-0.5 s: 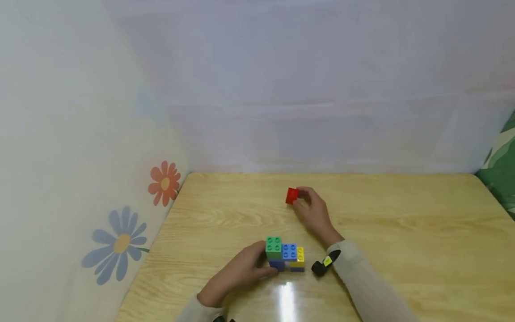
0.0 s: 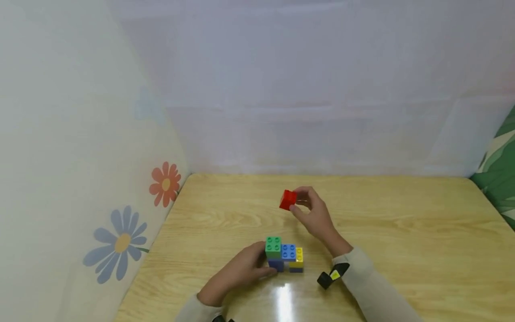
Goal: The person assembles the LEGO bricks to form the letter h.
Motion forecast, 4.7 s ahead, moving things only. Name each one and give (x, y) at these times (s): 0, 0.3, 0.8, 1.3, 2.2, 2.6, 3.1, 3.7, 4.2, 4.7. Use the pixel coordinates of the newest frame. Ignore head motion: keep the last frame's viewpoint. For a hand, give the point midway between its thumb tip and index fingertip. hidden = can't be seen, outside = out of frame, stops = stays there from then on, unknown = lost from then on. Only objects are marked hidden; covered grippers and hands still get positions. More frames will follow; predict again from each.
red LEGO brick: (288, 200) (284, 209) (276, 228) (273, 238) stops
right hand: (276, 197) (272, 207) (263, 226) (259, 236) (260, 239) (261, 240) (261, 241) (261, 242) (258, 238) (280, 245)

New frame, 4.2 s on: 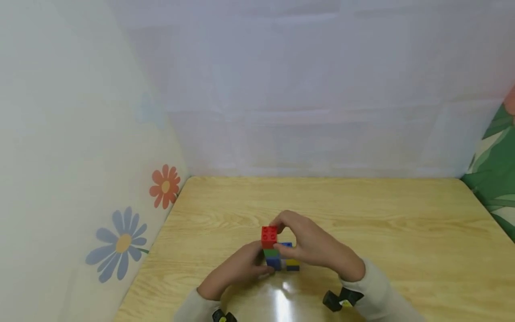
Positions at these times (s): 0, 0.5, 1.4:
red LEGO brick: (269, 237) (271, 234) (276, 212)
blue, green and yellow LEGO structure: (278, 258) (278, 258) (287, 246)
left hand: (260, 256) (253, 247) (259, 236)
right hand: (255, 236) (277, 243) (281, 241)

